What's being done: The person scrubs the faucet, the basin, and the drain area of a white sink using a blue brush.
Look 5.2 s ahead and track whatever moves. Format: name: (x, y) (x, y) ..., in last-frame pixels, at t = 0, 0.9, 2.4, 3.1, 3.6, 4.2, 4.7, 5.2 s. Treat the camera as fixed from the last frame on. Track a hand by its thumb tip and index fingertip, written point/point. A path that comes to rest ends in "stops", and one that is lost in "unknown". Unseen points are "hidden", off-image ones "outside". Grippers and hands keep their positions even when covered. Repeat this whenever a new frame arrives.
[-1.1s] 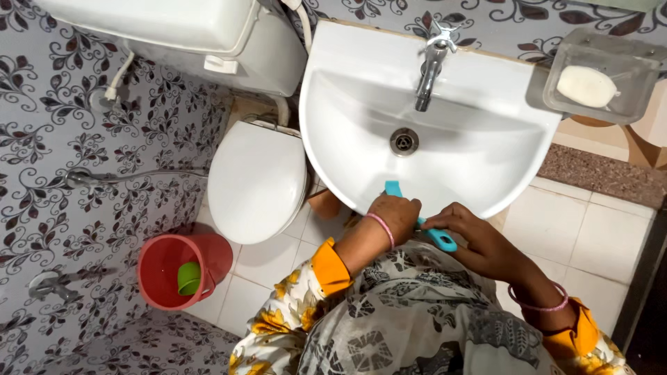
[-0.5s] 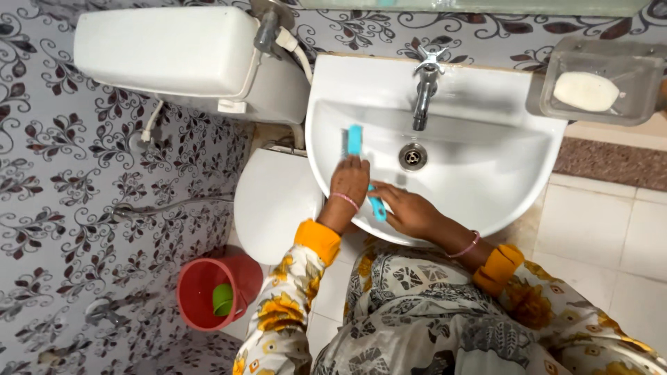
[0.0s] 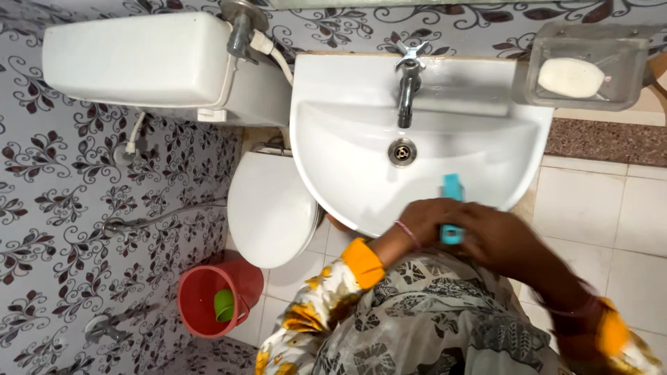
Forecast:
blue scrub brush: (452, 209) (481, 184) (379, 195) (481, 197) (456, 117) (451, 133) (446, 123) (445, 118)
left hand: (452, 229)/(461, 209) (485, 196)/(488, 177) (380, 212)/(376, 195) (471, 197)/(479, 182) (451, 122)/(458, 104) (447, 136)/(456, 120) (444, 124)/(452, 112) (444, 121)/(447, 112)
right hand: (460, 234)/(442, 219) (483, 230)/(466, 207) (398, 242)/(383, 222) (501, 249)/(478, 220) (467, 174)/(454, 153) (462, 185)/(451, 160) (458, 174)/(444, 148) (456, 168)/(443, 141)

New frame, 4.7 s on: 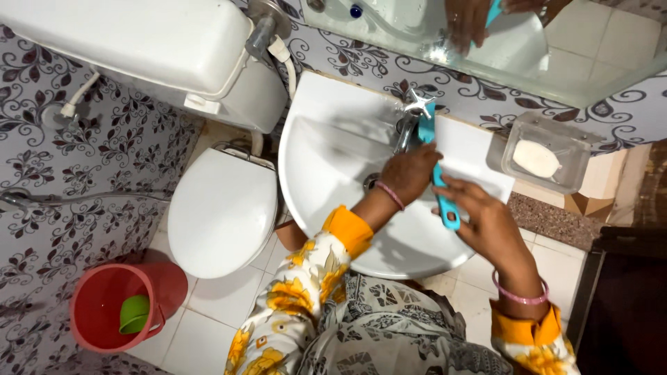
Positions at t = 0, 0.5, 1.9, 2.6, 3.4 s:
blue scrub brush: (437, 167) (437, 162) (440, 166) (450, 191) (442, 157)
left hand: (432, 167)/(439, 158) (431, 164)/(435, 156) (435, 165)/(436, 160) (444, 187)/(447, 179) (433, 157)/(438, 150)
right hand: (444, 215)/(437, 190) (444, 209)/(437, 183) (453, 213)/(446, 189) (462, 241)/(452, 215) (452, 205)/(446, 181)

